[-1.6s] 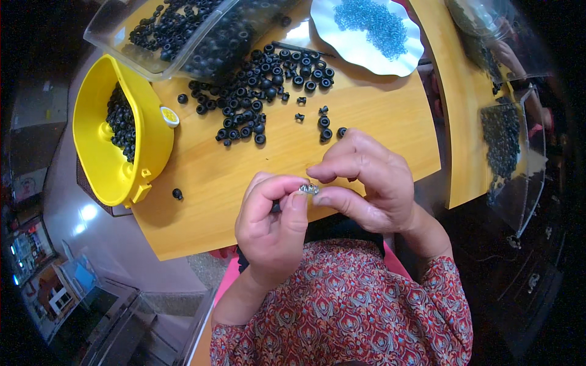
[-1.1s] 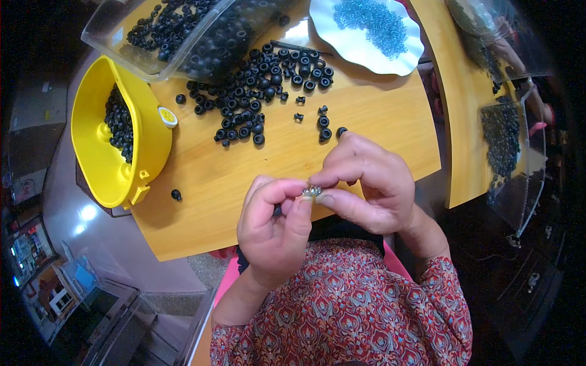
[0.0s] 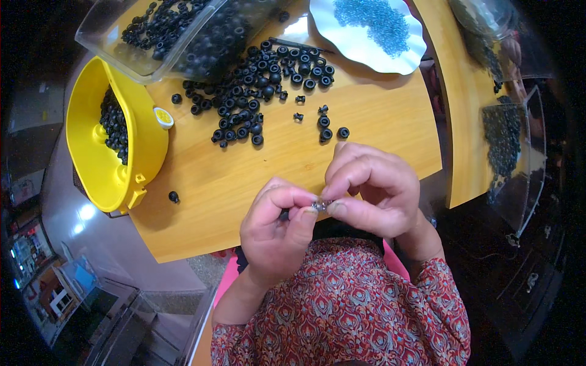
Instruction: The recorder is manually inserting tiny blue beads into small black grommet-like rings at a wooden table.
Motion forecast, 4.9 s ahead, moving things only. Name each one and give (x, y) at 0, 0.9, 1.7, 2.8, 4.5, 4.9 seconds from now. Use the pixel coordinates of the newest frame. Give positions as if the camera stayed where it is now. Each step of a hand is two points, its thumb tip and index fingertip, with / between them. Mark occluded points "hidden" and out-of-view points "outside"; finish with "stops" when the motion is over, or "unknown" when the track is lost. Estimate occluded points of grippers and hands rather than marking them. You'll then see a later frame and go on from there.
black round plastic ring: (284, 215) hidden (336, 176) (313, 290) (309, 289) (284, 280)
tiny translucent blue bead: (323, 206) (414, 143) (386, 184) (322, 298) (310, 290) (284, 280)
tiny translucent blue bead: (316, 206) (374, 29) hidden hidden hidden hidden
left hand: (312, 204)/(310, 198) (373, 37)/(360, 29) (346, 183)/(335, 144) (309, 302)/(306, 277) (296, 298)/(304, 273) (271, 288)/(283, 268)
right hand: (330, 211)/(329, 196) (414, 147)/(417, 138) (383, 194)/(394, 176) (330, 301)/(336, 298) (317, 307)/(314, 291) (325, 235)/(311, 217)

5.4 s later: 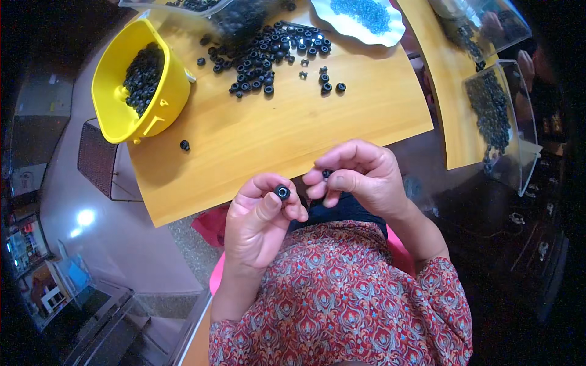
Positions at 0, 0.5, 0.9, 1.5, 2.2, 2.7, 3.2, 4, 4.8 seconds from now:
black round plastic ring: (292, 191) (294, 185) (300, 186) (306, 187) (316, 194) (317, 196) (319, 203) (293, 187) (297, 183)
small black plastic clip: (327, 174) (334, 169) (337, 169) (335, 173) (327, 194) (325, 201) hidden hidden hidden
tiny translucent blue bead: (292, 191) (294, 185) (301, 186) (307, 188) hidden hidden hidden hidden hidden
right hand: (333, 174)/(317, 158) (342, 166)/(326, 160) (343, 171)/(331, 155) (341, 178)/(338, 162) (333, 206)/(331, 189) (332, 206)/(327, 189) (331, 219)/(307, 186) (351, 259)/(341, 244) (362, 277)/(347, 261)

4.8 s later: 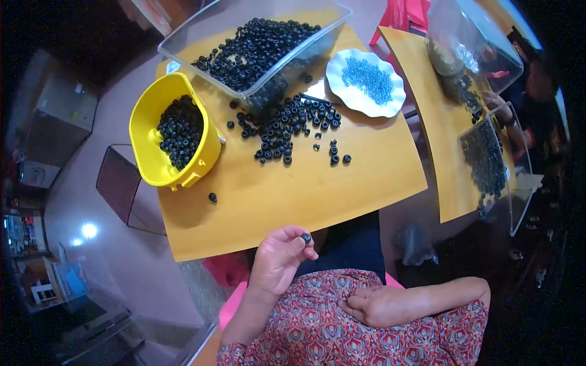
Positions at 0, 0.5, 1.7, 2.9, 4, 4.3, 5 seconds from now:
black round plastic ring: (306, 238) (306, 236) (309, 236) (287, 231) (287, 228) (294, 232) (301, 238)
small black plastic clip: hidden hidden hidden (310, 177) (307, 216) (308, 235) (308, 238)
left hand: (298, 240)/(303, 233) (298, 238)/(303, 233) (301, 238)/(306, 230) (279, 233)/(285, 226) (281, 232)/(284, 221) (288, 235)/(291, 223) (297, 243)/(299, 228)
right hand: (358, 317)/(345, 304) (362, 323)/(343, 313) (367, 326)/(340, 315) (317, 185)/(311, 163) (315, 219)/(311, 210) (313, 247)/(307, 230) (312, 249)/(307, 234)

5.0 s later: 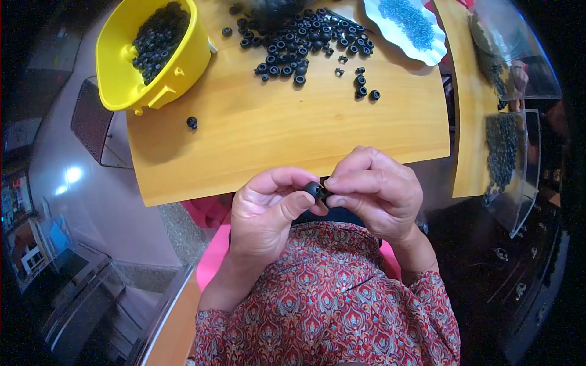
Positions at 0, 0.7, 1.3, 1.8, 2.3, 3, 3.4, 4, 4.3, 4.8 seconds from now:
black round plastic ring: (312, 190) (329, 218) (352, 255) (337, 200) (342, 215) (330, 204) (329, 204) (316, 208) (321, 207) (325, 213)
small black plastic clip: (324, 193) (337, 219) hidden hidden (350, 220) (339, 206) (338, 201) (330, 209) (331, 211) (338, 217)
left hand: (307, 197)/(310, 175) (317, 221)/(325, 204) (340, 255)/(339, 237) (330, 208)/(335, 200) (330, 218)/(340, 199) (326, 213)/(325, 189) (335, 214)/(323, 187) (324, 222)/(315, 195) (320, 221)/(323, 191) (321, 224)/(326, 200)
right hand: (327, 208)/(324, 187) (343, 242)/(315, 203) (358, 267)/(341, 236) (344, 227)/(335, 199) (364, 241)/(336, 196) (342, 215)/(348, 197) (341, 208)/(340, 195) (334, 218)/(339, 201) (338, 222)/(340, 203) (345, 230)/(341, 200)

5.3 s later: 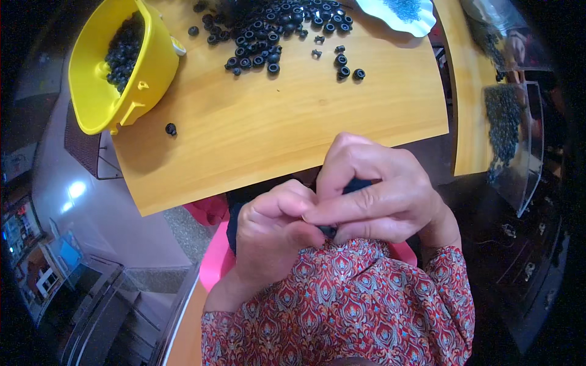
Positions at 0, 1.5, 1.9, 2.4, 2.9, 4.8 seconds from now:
black round plastic ring: (325, 231) (314, 201) (312, 199) (309, 195) (307, 192) (302, 185)
small black plastic clip: hidden (320, 206) (319, 204) (317, 201) (316, 198) (311, 182)
left hand: (319, 242)/(316, 216) (299, 200)/(308, 190) (311, 220)/(313, 214) (295, 199)/(307, 192) (289, 192)/(304, 183) (309, 196)/(295, 166)
right hand: (337, 245)/(313, 215) (325, 218)/(300, 188) (327, 226)/(302, 201) (319, 213)/(296, 183) (324, 212)/(310, 177) (317, 189)/(315, 173)

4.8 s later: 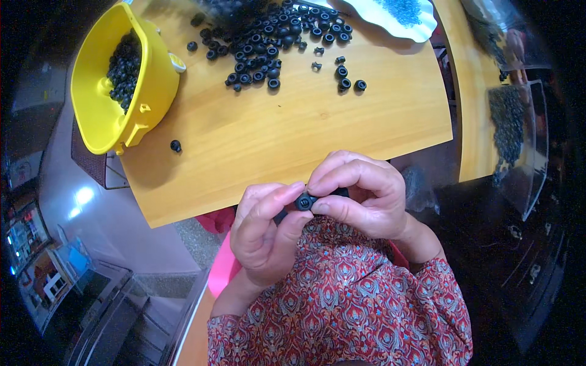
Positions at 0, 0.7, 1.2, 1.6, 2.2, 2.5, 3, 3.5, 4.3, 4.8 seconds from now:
black round plastic ring: (304, 202) (300, 188) (283, 163) hidden hidden hidden hidden hidden hidden hidden
small black plastic clip: (313, 199) (309, 184) hidden hidden hidden hidden hidden hidden hidden hidden
black round plastic ring: (273, 84) (273, 84) (273, 84) (273, 84) (273, 84) (273, 84) (273, 84) (273, 84) (243, 115) (276, 192)
left hand: (311, 212)/(297, 185) (304, 198)/(293, 171) (275, 187)/(253, 156) (277, 197)/(265, 174) (310, 216)/(306, 192) (321, 232)/(317, 209) (318, 236)/(319, 215) (322, 234)/(322, 215) (311, 224)/(310, 207) (260, 209)/(261, 192)
right hand: (318, 207)/(317, 191) (314, 190)/(309, 176) (290, 166)/(292, 149) (110, 67)/(106, 37) (323, 85)/(324, 77) (301, 64)/(300, 55) (284, 56)/(280, 49) (276, 94)/(284, 86) (252, 119)/(245, 107) (288, 196)/(269, 159)

